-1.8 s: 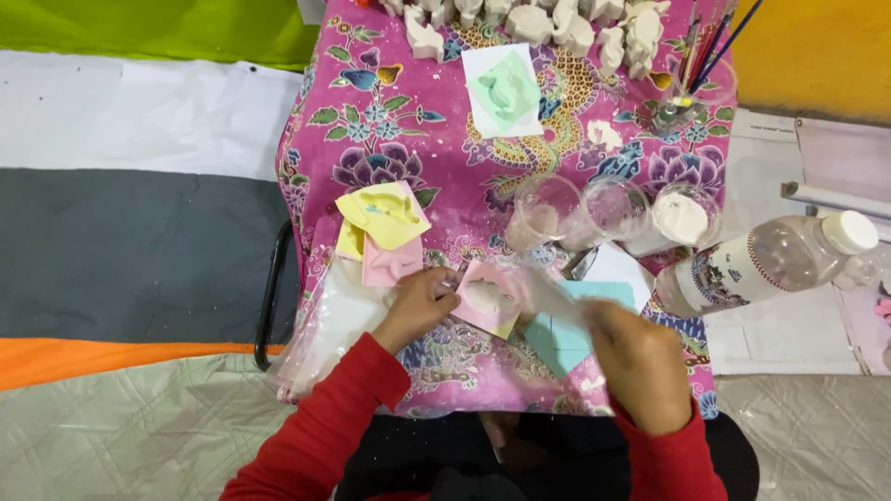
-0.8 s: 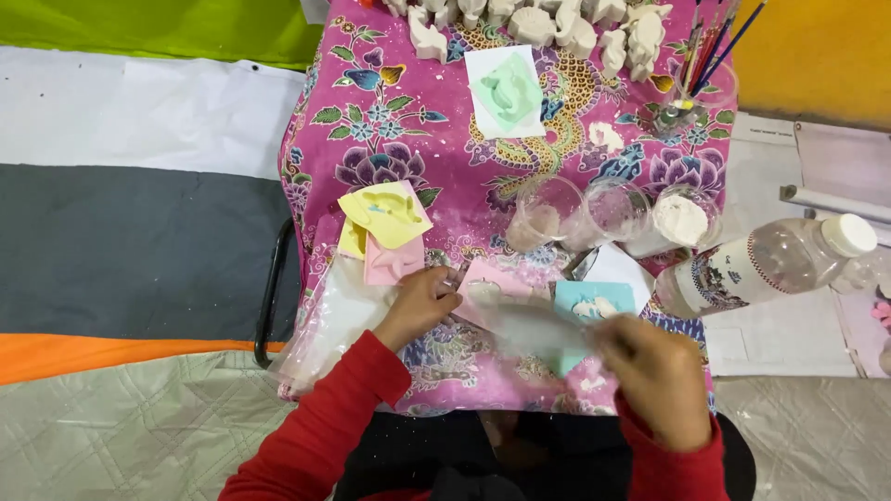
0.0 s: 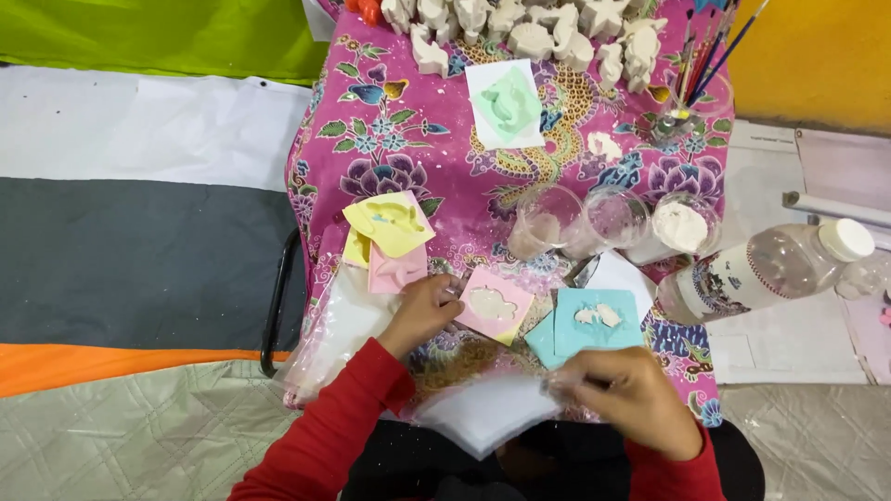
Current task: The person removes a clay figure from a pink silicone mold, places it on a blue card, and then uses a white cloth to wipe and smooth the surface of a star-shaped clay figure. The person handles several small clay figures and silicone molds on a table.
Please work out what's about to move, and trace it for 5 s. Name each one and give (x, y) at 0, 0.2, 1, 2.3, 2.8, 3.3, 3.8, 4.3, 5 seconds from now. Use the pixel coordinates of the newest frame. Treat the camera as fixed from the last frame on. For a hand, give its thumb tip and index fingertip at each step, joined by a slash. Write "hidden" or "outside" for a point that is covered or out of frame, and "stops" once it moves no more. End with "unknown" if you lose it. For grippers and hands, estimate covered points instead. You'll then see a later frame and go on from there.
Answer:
white paper card: (486, 411) (482, 412) (508, 365) (562, 299) (507, 376) (487, 430) (494, 392) (569, 313) (481, 409)
right hand: (567, 370)/(556, 367) (558, 400)/(541, 398) (560, 366)/(558, 370) (605, 323)/(609, 319) (574, 373)/(568, 369) (560, 410)/(549, 397) (555, 391)/(554, 389) (597, 333)/(601, 336) (545, 395)/(545, 393)

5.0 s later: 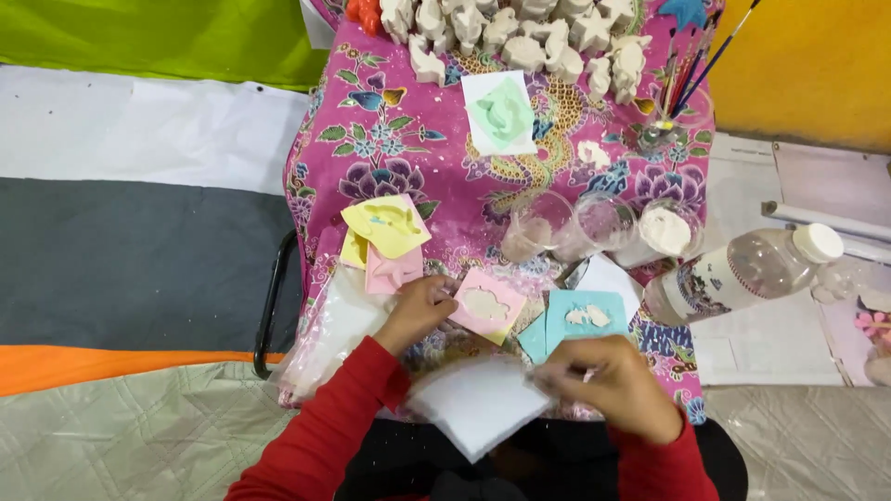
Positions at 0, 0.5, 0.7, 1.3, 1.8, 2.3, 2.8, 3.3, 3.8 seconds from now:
white paper card: (479, 402) (499, 360) (547, 296) (507, 338) (551, 292) (511, 341) (479, 412) (489, 376) (526, 311)
right hand: (541, 387)/(541, 385) (550, 360)/(552, 361) (582, 321)/(584, 317) (558, 348)/(557, 350) (591, 316)/(592, 314) (568, 352)/(569, 352) (543, 391)/(542, 394) (550, 377)/(548, 379) (570, 342)/(569, 340)

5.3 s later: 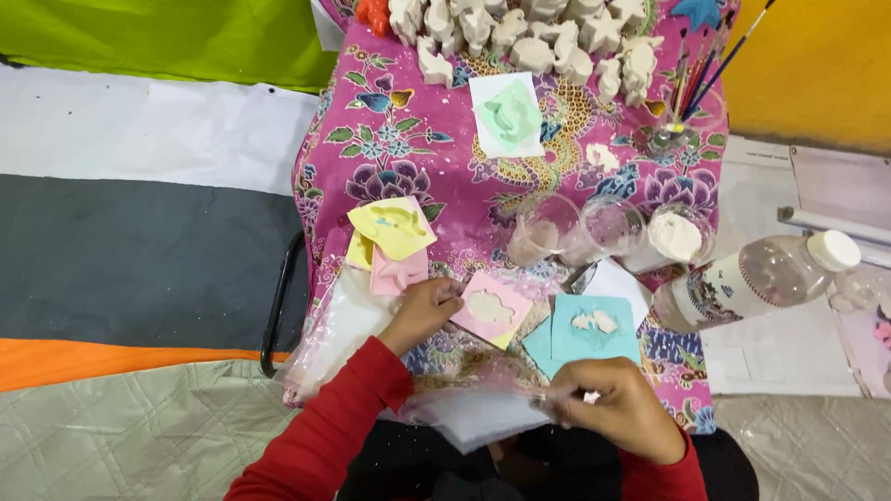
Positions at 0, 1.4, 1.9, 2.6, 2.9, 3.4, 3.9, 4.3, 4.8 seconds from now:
white paper card: (480, 415) (558, 329) (545, 313) (497, 381) (483, 413) (492, 384) (503, 325) (527, 278) (507, 302)
pink silicone mold filled with white clay: (490, 308) (492, 311) (486, 307) (494, 309) (493, 310) (495, 308) (487, 280) (489, 306) (469, 320)
right hand: (557, 404)/(546, 406) (593, 351)/(596, 347) (594, 337)/(597, 335) (557, 385)/(553, 381) (542, 398)/(546, 402) (558, 375)/(561, 375) (553, 322)/(562, 325) (571, 282)/(572, 282) (568, 300)/(567, 301)

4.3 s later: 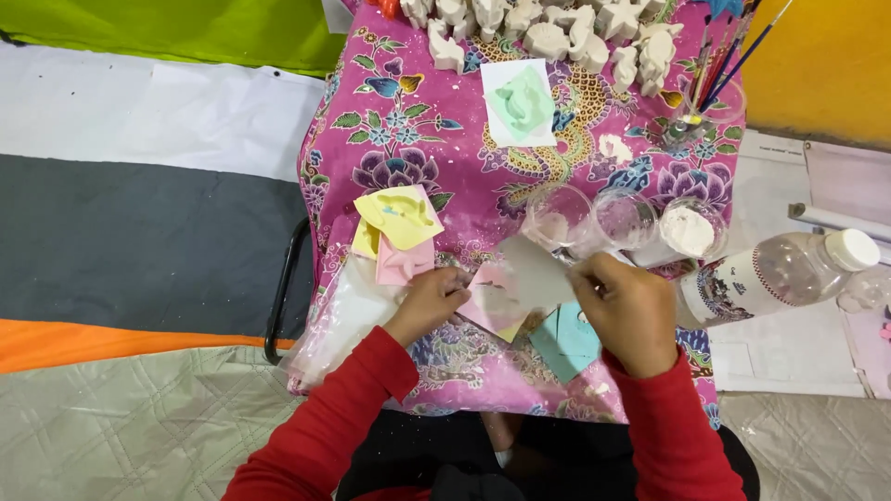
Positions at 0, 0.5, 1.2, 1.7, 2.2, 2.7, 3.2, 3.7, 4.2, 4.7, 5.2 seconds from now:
white paper card: (535, 273) (514, 296) (511, 351) (553, 285) (536, 301) (513, 397) (511, 329) (533, 298) (553, 280) (515, 315) (520, 371)
pink silicone mold filled with white clay: (494, 299) (473, 313) (498, 284) (495, 301) (480, 300) (498, 303) (492, 277) (489, 303) (498, 301) (491, 274) (498, 296)
left hand: (466, 295)/(472, 280) (462, 298)/(466, 278) (474, 299)/(472, 284) (471, 295)/(473, 282) (470, 300)/(471, 289) (470, 299)/(473, 290) (457, 282)/(469, 281) (466, 298)/(469, 283) (471, 311)/(472, 280) (462, 325)/(471, 291) (466, 304)/(471, 283)
right hand: (579, 277)/(580, 278) (576, 296)/(575, 297) (577, 328)/(587, 332) (591, 292)/(591, 296) (594, 311)/(595, 302) (589, 359)/(599, 352) (581, 329)/(584, 327) (583, 309)/(583, 308) (596, 290)/(599, 292) (589, 323)/(590, 318) (598, 349)/(607, 344)

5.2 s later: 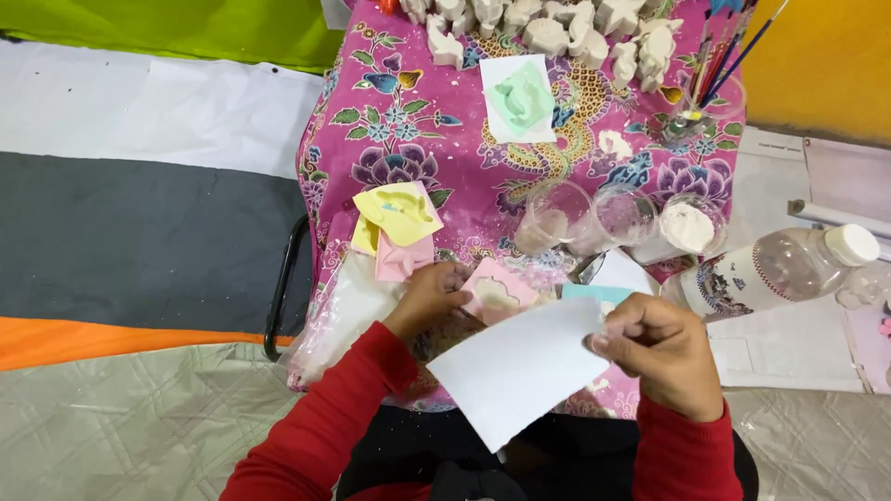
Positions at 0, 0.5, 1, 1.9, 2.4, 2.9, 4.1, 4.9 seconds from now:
white paper card: (519, 366) (529, 324) (569, 283) (558, 291) (567, 282) (532, 313) (571, 288) (519, 380)
pink silicone mold filled with white clay: (497, 292) (482, 276) (488, 291) (488, 296) (488, 294) (481, 274) (488, 296) (489, 294)
left hand: (465, 300)/(470, 279) (457, 286)/(461, 265) (464, 299)/(470, 273) (466, 308)/(473, 262) (465, 307)/(471, 257) (461, 309)/(478, 256) (460, 300)/(467, 260) (464, 301)/(469, 262)
right hand: (597, 344)/(607, 339) (595, 335)/(599, 336) (620, 300)/(622, 298) (601, 310)/(604, 307) (617, 294)/(619, 296) (598, 320)/(603, 314) (617, 311)/(624, 308) (591, 360)/(594, 359)

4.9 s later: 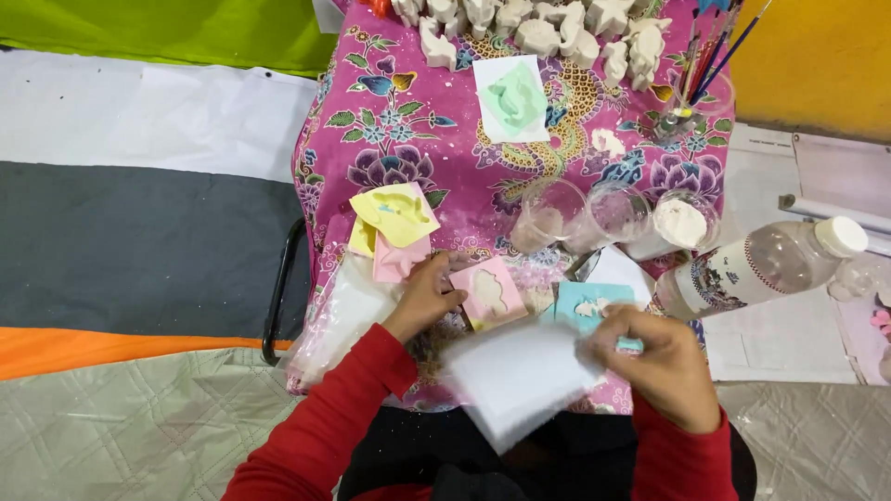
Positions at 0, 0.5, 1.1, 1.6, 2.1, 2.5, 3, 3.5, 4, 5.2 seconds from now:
white paper card: (518, 376) (492, 399) (506, 384) (491, 406) (501, 361) (520, 323) (499, 404) (493, 399) (569, 300) (604, 321)
pink silicone mold filled with white clay: (487, 292) (488, 297) (488, 294) (488, 296) (487, 294) (481, 273) (487, 294) stops
right hand: (589, 355)/(593, 355) (569, 384)/(567, 378) (575, 368)/(575, 362) (562, 378)/(568, 374) (561, 360)/(564, 364) (589, 332)/(585, 326) (569, 375)/(569, 373) (558, 388)/(558, 386) (600, 322)/(598, 306) (664, 326)/(667, 313)

